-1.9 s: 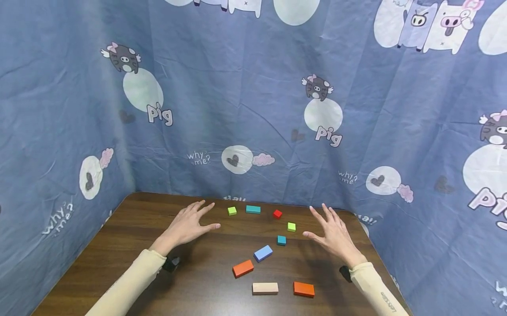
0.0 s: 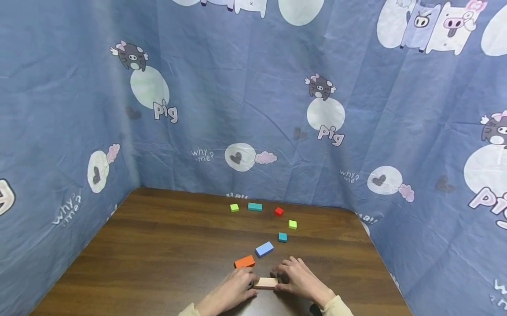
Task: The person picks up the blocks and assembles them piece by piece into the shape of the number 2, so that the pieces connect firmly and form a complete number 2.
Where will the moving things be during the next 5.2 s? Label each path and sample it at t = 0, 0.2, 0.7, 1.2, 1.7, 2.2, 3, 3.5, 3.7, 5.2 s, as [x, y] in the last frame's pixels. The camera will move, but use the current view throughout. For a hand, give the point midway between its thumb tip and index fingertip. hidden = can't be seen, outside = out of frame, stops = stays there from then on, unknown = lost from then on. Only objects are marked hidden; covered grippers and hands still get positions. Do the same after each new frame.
right hand: [266, 278] [268, 280] [267, 278] [264, 276] [263, 276] [267, 273] [289, 266] [291, 281] [291, 282] [291, 276]

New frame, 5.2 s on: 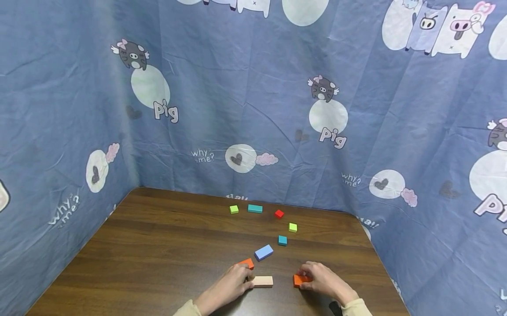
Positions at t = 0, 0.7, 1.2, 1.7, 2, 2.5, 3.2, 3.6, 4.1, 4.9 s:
orange rectangular block: [303, 281] [292, 278] [285, 277] [281, 279] stops
right hand: [290, 280] [280, 277] [274, 276] [269, 278] [269, 279] [268, 280] [261, 279] stops

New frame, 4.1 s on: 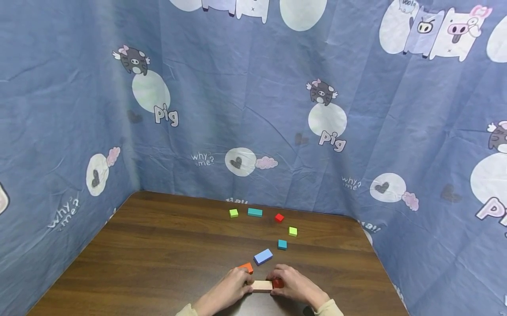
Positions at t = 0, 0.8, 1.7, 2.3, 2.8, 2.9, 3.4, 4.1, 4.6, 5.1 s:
left hand: [246, 286] [245, 288] [230, 266] [231, 275] [233, 274] [235, 273] [239, 271] stops
right hand: [261, 285] [261, 285] [260, 285] [260, 285] [260, 285] [260, 286] [261, 286] [260, 285] [258, 283] [262, 256]

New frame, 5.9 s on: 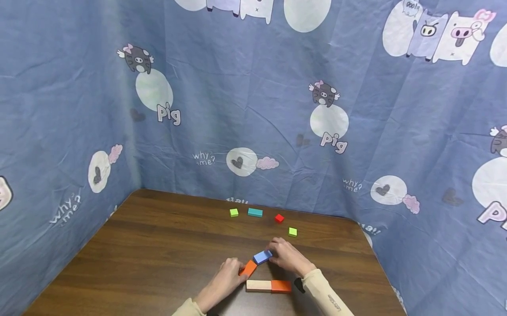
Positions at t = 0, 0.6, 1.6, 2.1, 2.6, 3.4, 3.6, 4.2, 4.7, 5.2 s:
right hand: [261, 254] [261, 252] [266, 249] [264, 251] [262, 251] [255, 253] [255, 252] [257, 250] [272, 240] [278, 240]

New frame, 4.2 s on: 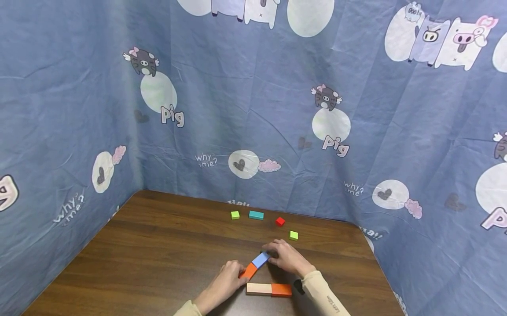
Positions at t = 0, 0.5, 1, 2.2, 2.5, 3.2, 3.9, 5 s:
small teal square block: [285, 246] [285, 246] [285, 246] [283, 247] [281, 248] [279, 248] [276, 249] [270, 251]
right hand: [258, 253] [273, 243] [279, 243] [278, 248] [277, 247] [274, 248] [271, 249] [266, 250]

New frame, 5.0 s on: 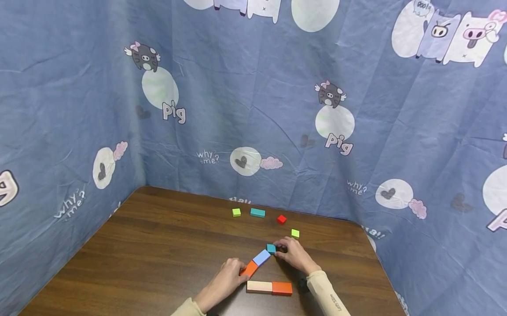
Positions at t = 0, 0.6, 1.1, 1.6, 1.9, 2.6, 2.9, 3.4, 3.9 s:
right hand: [267, 248] [267, 249] [267, 249] [267, 249] [267, 249] [282, 235] [289, 231] stops

